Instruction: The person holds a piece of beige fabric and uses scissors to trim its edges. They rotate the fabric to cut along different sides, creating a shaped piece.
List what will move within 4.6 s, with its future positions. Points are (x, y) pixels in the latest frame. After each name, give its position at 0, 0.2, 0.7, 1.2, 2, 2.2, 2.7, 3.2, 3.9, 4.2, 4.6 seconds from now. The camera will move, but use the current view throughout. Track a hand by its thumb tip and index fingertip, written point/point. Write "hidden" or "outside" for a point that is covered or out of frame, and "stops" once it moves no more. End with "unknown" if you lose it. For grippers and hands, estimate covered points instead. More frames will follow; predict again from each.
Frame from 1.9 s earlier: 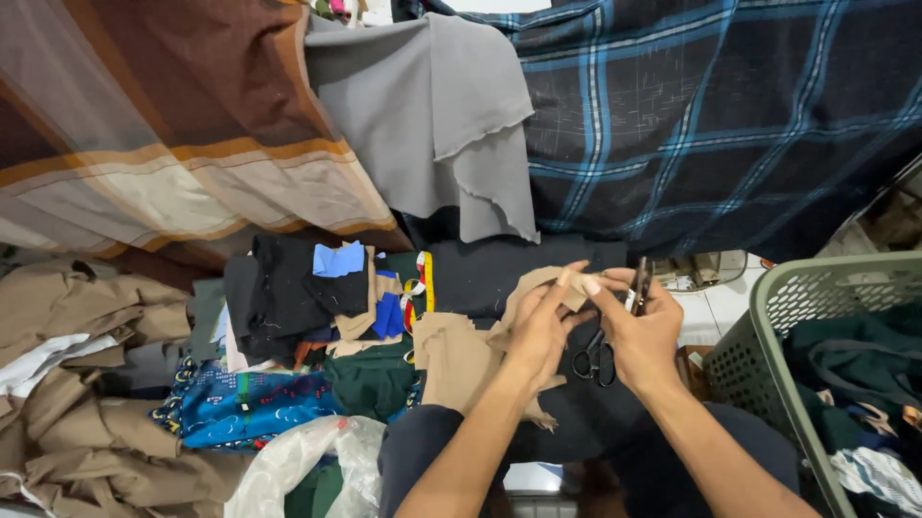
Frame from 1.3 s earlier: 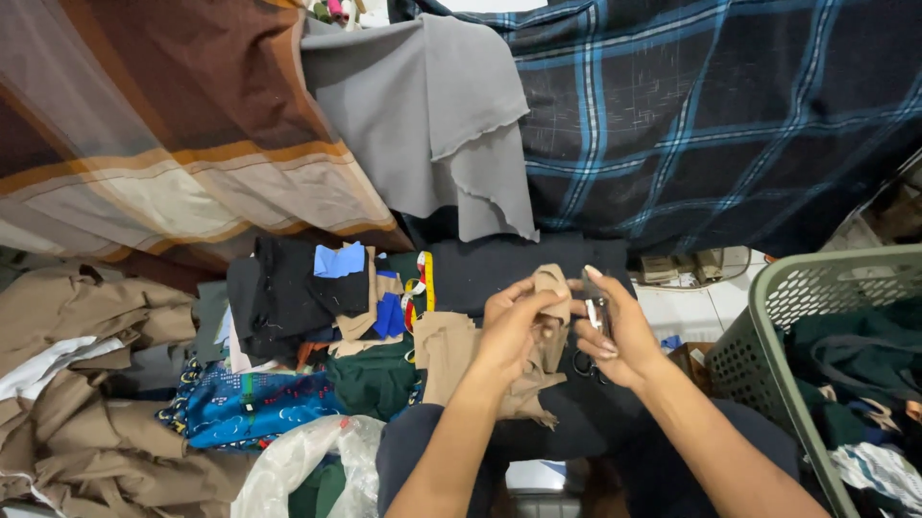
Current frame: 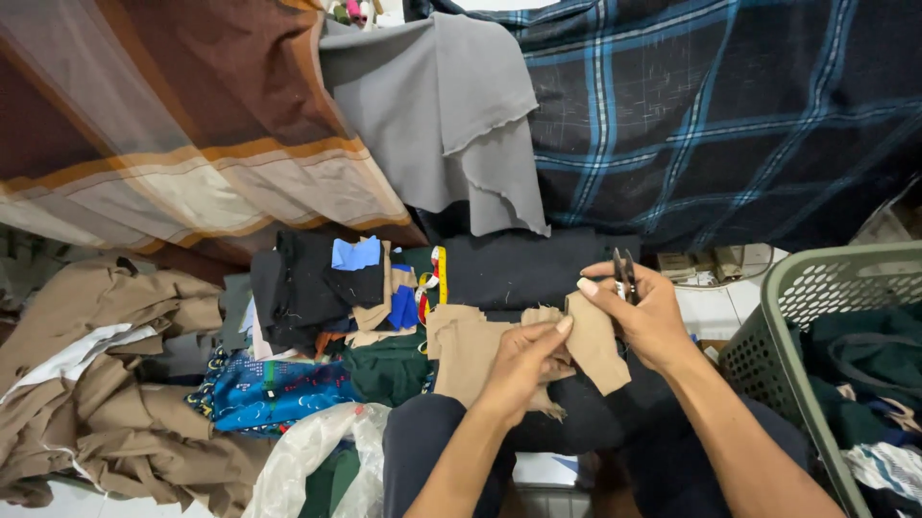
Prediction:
beige fabric piece: (594, 341) (591, 340) (559, 313) (535, 254) (528, 231) (520, 218) (502, 219) (500, 224) stops
small dark thread snips: (625, 276) (631, 279) (633, 275) (612, 288) (615, 281) (610, 288) (584, 286) (580, 287) (575, 283) stops
left hand: (570, 322)/(580, 348) (576, 321)/(595, 325) (578, 321)/(569, 290) (559, 288)/(543, 240) (556, 278)/(539, 236) (550, 263)/(529, 219) (541, 255)/(519, 231) (541, 259)/(518, 234) (541, 266)/(519, 239) stops
right hand: (584, 284)/(584, 276) (587, 283)/(588, 286) (608, 271)/(591, 268) (573, 293)/(571, 318) (601, 285)/(575, 288) (625, 264)/(581, 248) (596, 272)/(563, 257) (587, 272)/(564, 316) (582, 271)/(565, 319) stops

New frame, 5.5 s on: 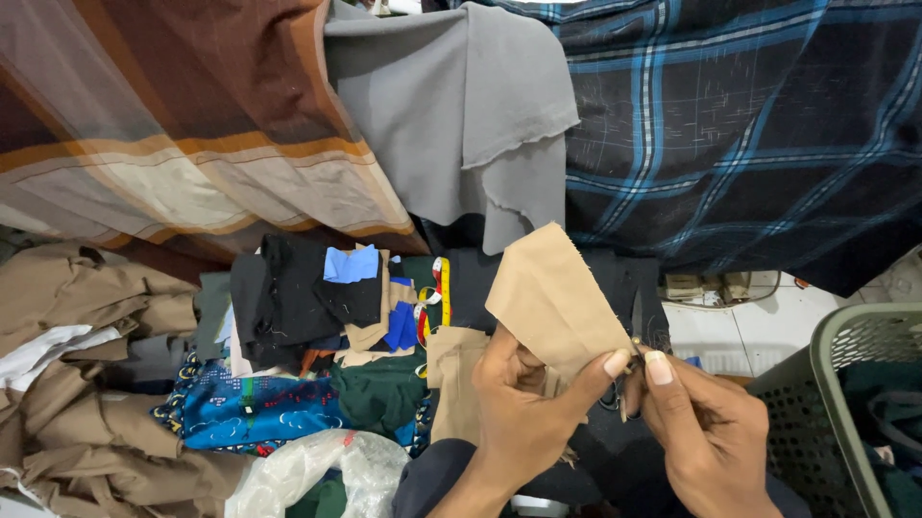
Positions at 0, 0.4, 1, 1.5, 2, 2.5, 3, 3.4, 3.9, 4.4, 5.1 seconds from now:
beige fabric piece: (558, 301) (557, 300) (579, 313) (567, 310) (558, 312) (559, 315) (560, 316) (558, 316) (558, 317) (553, 317) (549, 318)
small dark thread snips: (643, 367) (644, 366) (688, 373) (673, 373) (645, 374) (643, 381) (643, 382) (641, 383) (639, 383) (633, 382) (629, 385)
left hand: (616, 361)/(583, 323) (616, 359)/(582, 325) (615, 362)/(606, 340) (609, 347)/(593, 333) (608, 355)/(571, 366) (609, 357)/(555, 381) (610, 360)/(561, 374) (610, 359)/(548, 385) (610, 361)/(552, 383) (609, 358)/(541, 385) (603, 360)/(537, 383)
right hand: (652, 361)/(638, 425) (658, 358)/(633, 421) (645, 357)/(635, 376) (636, 362)/(627, 372) (660, 347)/(626, 410) (653, 351)/(624, 419) (652, 352)/(625, 419) (650, 354)/(623, 420) (648, 357)/(631, 423) (640, 358)/(625, 424) (640, 358)/(619, 426)

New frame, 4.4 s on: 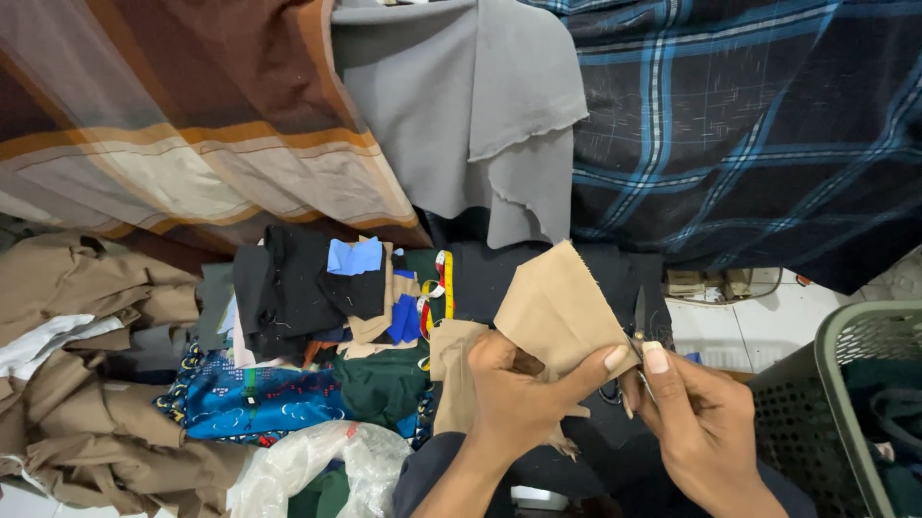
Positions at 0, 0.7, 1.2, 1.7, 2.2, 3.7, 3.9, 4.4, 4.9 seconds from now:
small dark thread snips: (643, 376) (638, 378) (637, 374) (640, 374) (642, 374) (667, 364) (664, 363) (645, 371) (645, 375)
left hand: (619, 351)/(551, 377) (614, 353)/(546, 376) (613, 351)/(552, 373) (615, 352)/(553, 368) (623, 358)/(573, 372) (600, 343)/(564, 356) (597, 343)/(554, 357) (608, 352)/(557, 364) (615, 351)/(541, 380)
right hand: (650, 351)/(633, 417) (650, 351)/(627, 418) (647, 352)/(632, 416) (651, 350)/(624, 413) (652, 350)/(624, 410) (637, 357)/(622, 372) (638, 356)/(635, 405) stops

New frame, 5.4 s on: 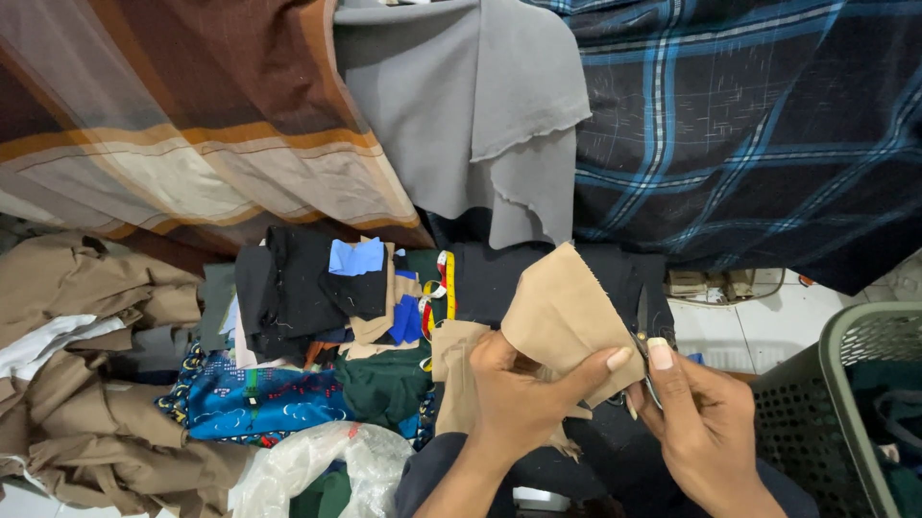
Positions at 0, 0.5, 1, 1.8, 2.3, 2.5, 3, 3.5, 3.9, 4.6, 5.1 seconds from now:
small dark thread snips: (648, 377) (648, 377) (646, 377) (647, 376) (646, 375) (646, 375) (676, 364) (658, 364) (645, 369) stops
left hand: (618, 352)/(550, 380) (618, 352)/(550, 380) (618, 351)/(556, 379) (617, 354)/(553, 379) (617, 352)/(554, 379) (618, 353)/(553, 381) (610, 347)/(543, 377) (610, 347)/(574, 337) (612, 348)/(572, 352) (612, 347)/(563, 364) (612, 348)/(569, 357)
right hand: (659, 352)/(626, 396) (657, 349)/(631, 409) (656, 349)/(643, 417) (656, 350)/(650, 415) (655, 350)/(633, 408) (655, 351)/(646, 413) (635, 356)/(629, 352) (672, 341)/(628, 308) (657, 351)/(622, 397) stops

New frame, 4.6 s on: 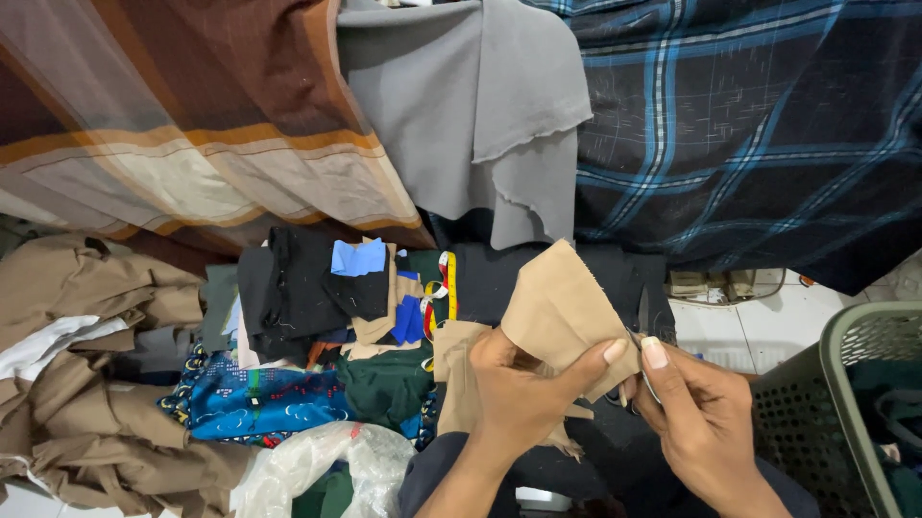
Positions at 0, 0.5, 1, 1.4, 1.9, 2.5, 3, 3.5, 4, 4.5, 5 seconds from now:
beige fabric piece: (566, 315) (567, 316) (567, 316) (559, 313) (554, 322) (570, 327) (577, 330) (580, 330) (576, 330) (568, 325) (564, 330)
small dark thread snips: (644, 370) (643, 369) (642, 367) (666, 361) (662, 375) (649, 374) (650, 379) (651, 378) (646, 379) (668, 371) (668, 380)
left hand: (613, 346)/(565, 363) (613, 346)/(571, 356) (615, 348)/(572, 360) (604, 341)/(579, 328) (585, 331)/(554, 349) (612, 346)/(532, 386) (621, 352)/(538, 390) (622, 351)/(548, 388) (621, 352)/(550, 390) (612, 345)/(540, 382) (592, 333)/(552, 372)
right hand: (651, 348)/(625, 400) (651, 348)/(624, 397) (650, 348)/(630, 402) (633, 354)/(626, 351) (628, 370)/(625, 375) (667, 357)/(623, 331) (661, 356)/(619, 345) (661, 355)/(619, 347) (656, 356)/(615, 352) (632, 359)/(625, 349) (636, 367)/(624, 363)

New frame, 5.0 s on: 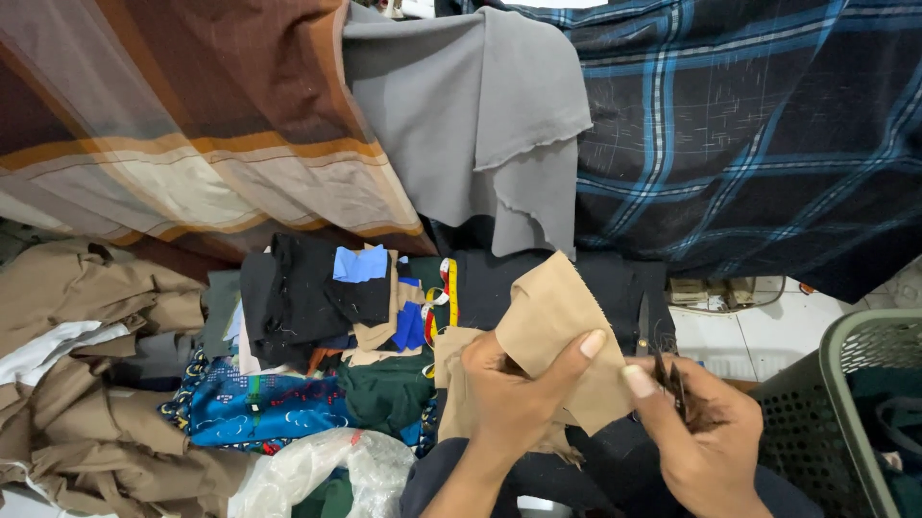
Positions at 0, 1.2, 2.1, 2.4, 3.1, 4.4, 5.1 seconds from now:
beige fabric piece: (566, 335) (598, 345) (595, 344) (594, 345) (578, 339) (595, 348) (577, 341)
small dark thread snips: (670, 386) (656, 371) (655, 370) (654, 370) (670, 378) (672, 369) (673, 383)
left hand: (594, 339)/(555, 377) (632, 357)/(577, 394) (629, 355)/(571, 394) (629, 355)/(567, 396) (597, 333)/(579, 356) (583, 313)/(600, 316) (594, 332)/(588, 326)
right hand: (638, 373)/(626, 369) (670, 364)/(631, 382) (673, 361)/(669, 431) (669, 362)/(657, 424) (631, 366)/(624, 368) (631, 360)/(625, 366) (630, 371)/(624, 374)

